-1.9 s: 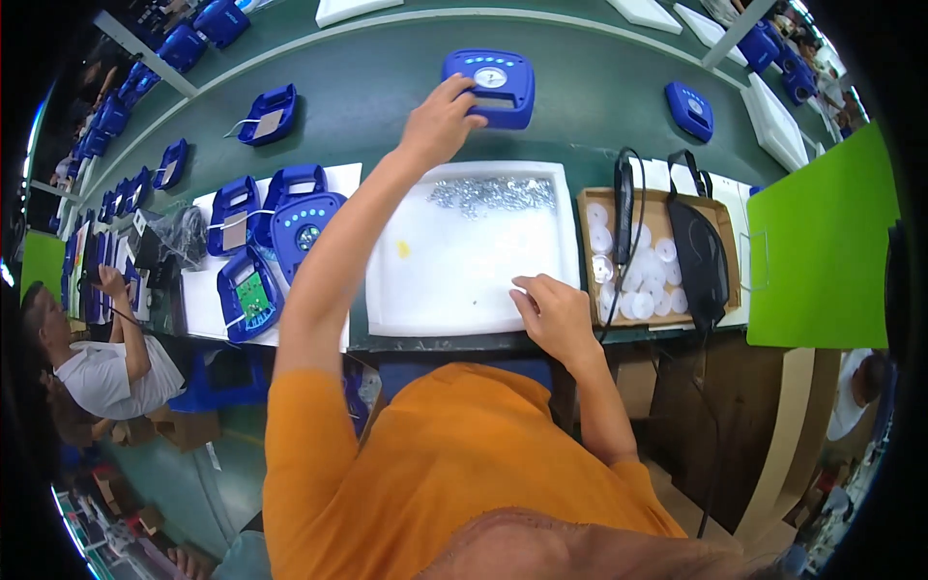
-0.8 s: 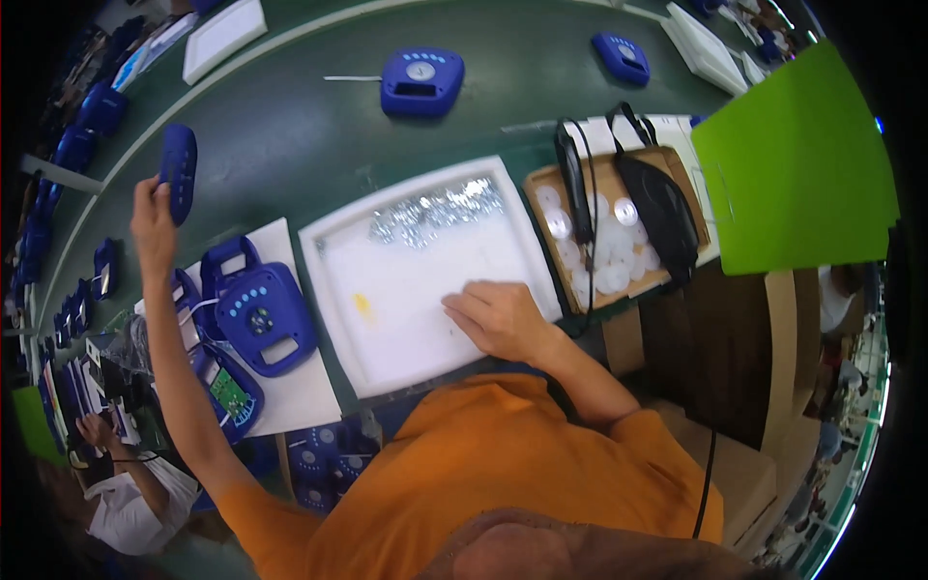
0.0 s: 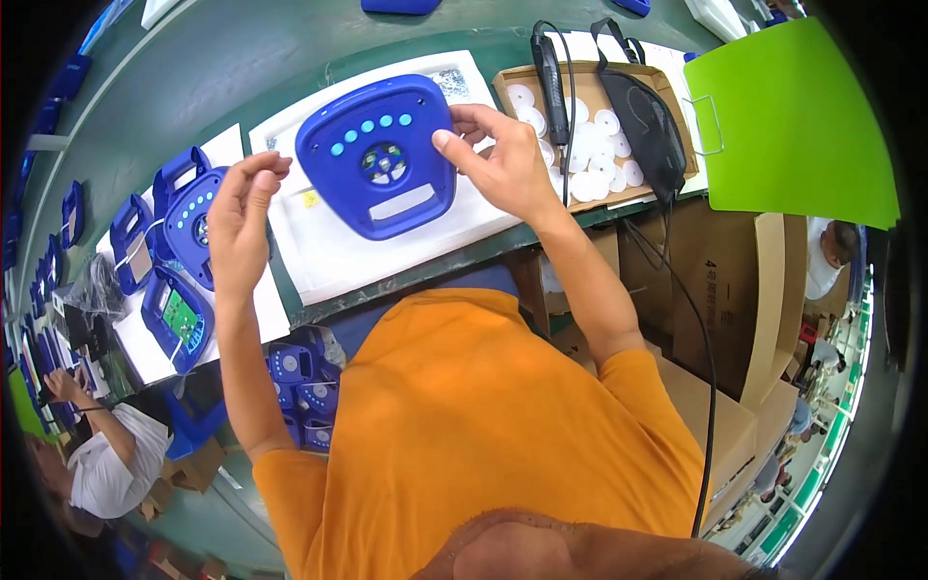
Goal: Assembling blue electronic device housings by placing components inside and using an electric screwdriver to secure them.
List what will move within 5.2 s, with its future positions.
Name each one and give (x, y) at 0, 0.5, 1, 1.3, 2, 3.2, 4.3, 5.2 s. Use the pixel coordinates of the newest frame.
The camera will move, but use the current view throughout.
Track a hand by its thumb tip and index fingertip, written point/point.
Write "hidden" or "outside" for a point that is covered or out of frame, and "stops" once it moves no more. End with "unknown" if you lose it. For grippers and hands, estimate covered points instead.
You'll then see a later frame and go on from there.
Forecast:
blue plastic device housing: (378, 157) (390, 187) stops
white plastic disc: hidden hidden hidden hidden (563, 111) (389, 182) stops
left hand: (266, 175)/(277, 158) (295, 162)/(293, 153) (309, 137)/(306, 136) (309, 138)/(307, 135) (324, 124)/(325, 123) (274, 192)/(280, 195) (298, 202)/(299, 202) (347, 184)/(343, 184)
right hand: (436, 139)/(445, 117) (478, 135)/(485, 137) (608, 108)/(606, 106) (577, 122)/(582, 103) (576, 108)/(570, 94) (443, 83)/(446, 80) (404, 178)/(407, 176) (392, 188)/(401, 174)

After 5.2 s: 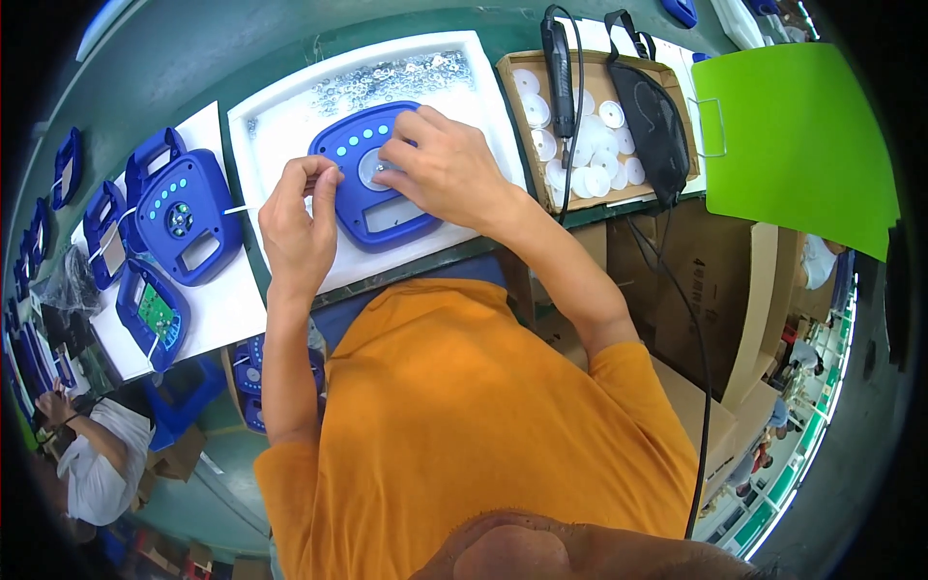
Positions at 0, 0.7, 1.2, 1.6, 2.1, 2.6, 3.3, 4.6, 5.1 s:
left hand: (332, 170)/(328, 169) (372, 172)/(374, 166) (361, 196)/(369, 182) (337, 195)/(355, 173) (329, 191)/(361, 167) (329, 180)/(358, 153) (351, 200)/(376, 179) (333, 199)/(364, 177) (334, 208)/(368, 180)
right hand: (381, 174)/(392, 160) (445, 141)/(452, 139) (433, 161)/(442, 155) (393, 175)/(387, 165) (411, 184)/(407, 170) (401, 202)/(399, 177) (400, 221)/(404, 190) (384, 238)/(391, 187) (386, 236)/(391, 184)

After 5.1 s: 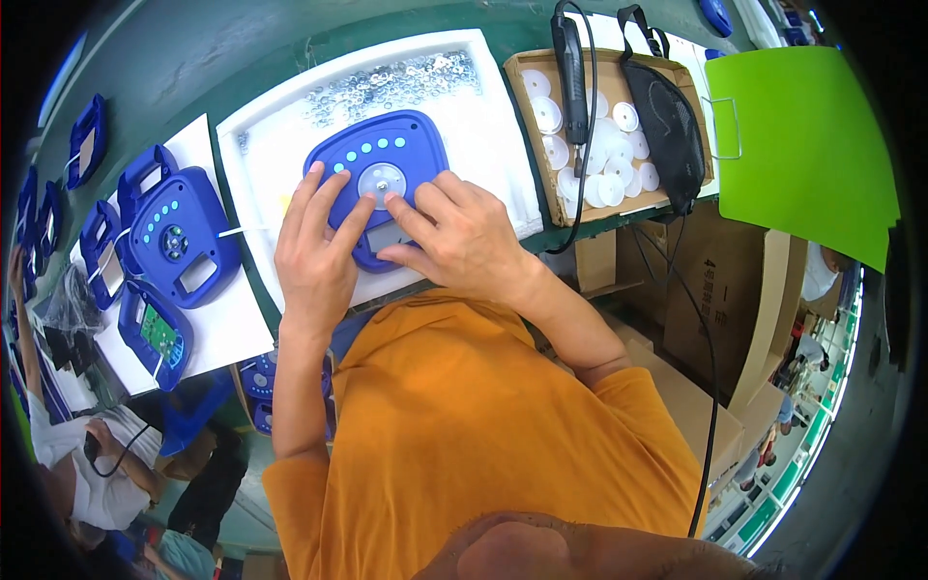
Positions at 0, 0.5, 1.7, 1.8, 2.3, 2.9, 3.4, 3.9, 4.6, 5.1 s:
blue plastic device housing: (378, 187) (378, 187) (378, 187) (378, 187) (378, 187) (378, 187) (378, 187) (378, 187) (378, 187) (353, 144)
white plastic disc: (381, 184) (381, 186) (379, 185) (379, 185) (379, 185) (379, 185) (379, 185) (379, 185) (379, 185) (347, 139)
black electric screwdriver: (571, 80) (565, 57) (437, 132) (418, 125) (382, 119) (369, 117) (459, 88) (372, 127) (596, 46) (557, 52)
left hand: (333, 225)/(368, 195) (335, 221)/(364, 196) (350, 215)/(374, 190) (351, 215)/(375, 190) (352, 212)/(376, 189) (347, 213)/(373, 189) (341, 213)/(370, 189) (339, 218)/(370, 189) (369, 251)/(373, 227) (358, 225)/(342, 210)
right hand: (389, 254)/(391, 200) (549, 83)/(585, 77) (347, 152)/(375, 113) (343, 151)/(367, 112) (306, 166)/(332, 138) (300, 161)/(325, 140) (354, 107)/(375, 62) (301, 201)/(315, 162) (576, 30)/(589, 32) (538, 69)/(563, 55)

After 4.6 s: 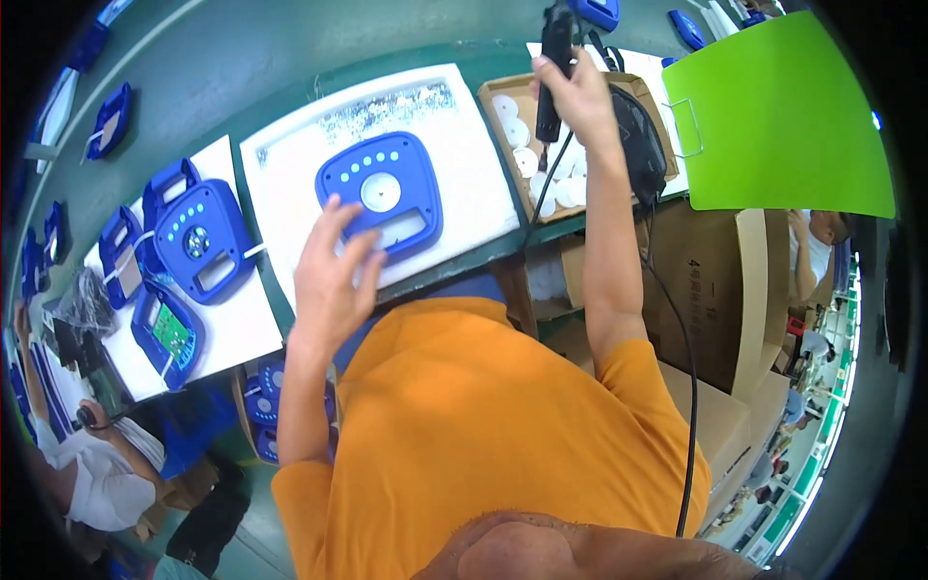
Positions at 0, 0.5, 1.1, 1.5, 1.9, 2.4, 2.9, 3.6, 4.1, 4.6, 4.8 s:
blue plastic device housing: (380, 196) (358, 164) (364, 21) stops
blue plastic device housing: (110, 120) (110, 120) (110, 120) (127, 111) (142, 117) (325, 250) (459, 93) (414, 157) (379, 203) stops
white plastic disc: (380, 191) (354, 156) outside outside outside hidden hidden hidden hidden hidden hidden
black electric screwdriver: (552, 70) (519, 78) (519, 95) stops
left hand: (372, 253)/(375, 231) (363, 230)/(350, 216) (176, 100)/(176, 89) (135, 148)/(128, 138) (103, 136)/(114, 134) (252, 206)/(264, 207) (375, 249)/(378, 239) (223, 114)/(221, 88) (255, 190)/(250, 168) (301, 162)/(301, 152) (305, 162)/(305, 156)
right hand: (534, 59)/(547, 60) (505, 94)/(524, 81) (389, 228)/(387, 207) (394, 234)/(387, 213) (380, 222)/(376, 195) (385, 253)/(382, 202) (519, 95)/(516, 85) (478, 149)/(477, 139) (426, 191)/(451, 197) (476, 158)/(485, 180) (583, 115)/(574, 126)

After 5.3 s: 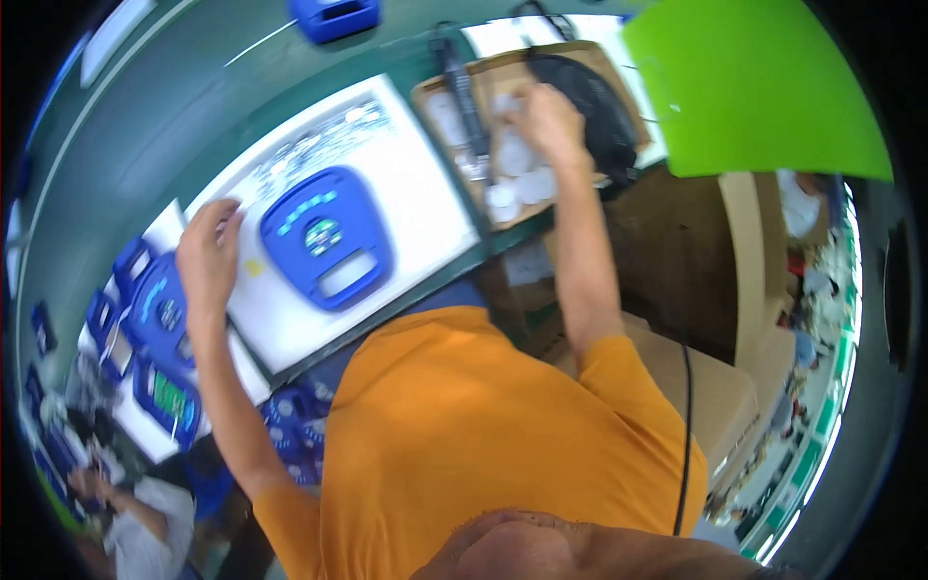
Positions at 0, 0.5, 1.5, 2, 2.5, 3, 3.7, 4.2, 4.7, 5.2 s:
white plastic disc: (508, 106) (502, 104) (346, 224) (317, 239) stops
left hand: (236, 214)/(233, 204) (232, 203)/(231, 195) (256, 170)/(255, 168) (228, 230)/(233, 225) (226, 273)/(225, 260) (229, 274)/(230, 261) (219, 274)/(219, 263) (221, 271)/(225, 259) (217, 271)/(222, 259) (214, 278)/(217, 268)
right hand: (507, 116)/(518, 101) (513, 99)/(521, 89) (353, 210)/(356, 200) (344, 177)/(347, 169) (343, 126)/(343, 120) (369, 119)/(372, 115) (361, 115)/(365, 113) (365, 114)/(371, 108) (367, 113)/(371, 111) (375, 95)/(374, 91)

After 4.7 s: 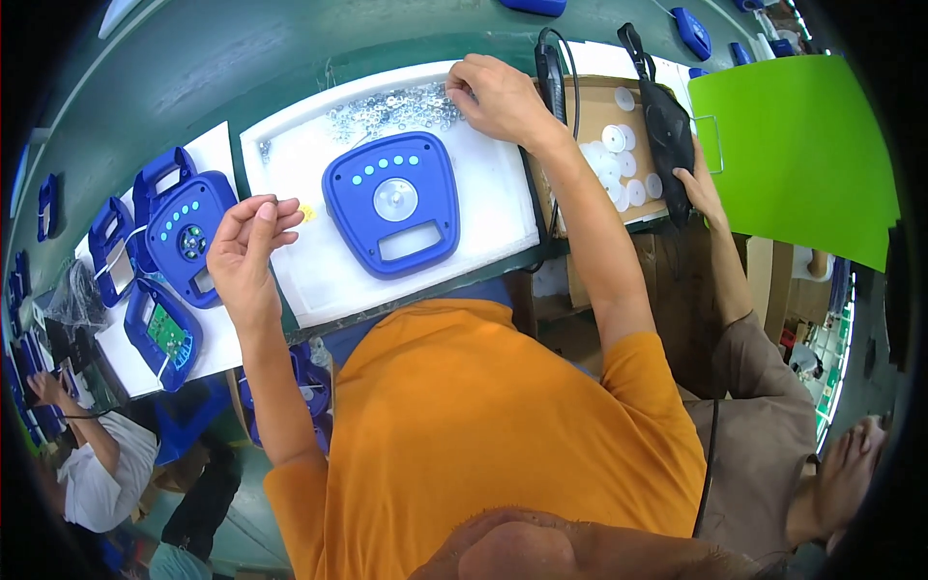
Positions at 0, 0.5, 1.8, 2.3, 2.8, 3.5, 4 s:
left hand: (265, 206)/(272, 195) (258, 213)/(261, 203) (261, 221)/(263, 212) (262, 222)/(265, 215) (274, 219)/(277, 212) (301, 147)/(298, 144) (298, 154)/(302, 148)
right hand: (456, 91)/(460, 90) (469, 77)/(467, 72) (441, 102)/(444, 96) (442, 95)/(446, 89) (429, 132)/(430, 130) (396, 193)/(402, 189) (410, 173)/(407, 167)

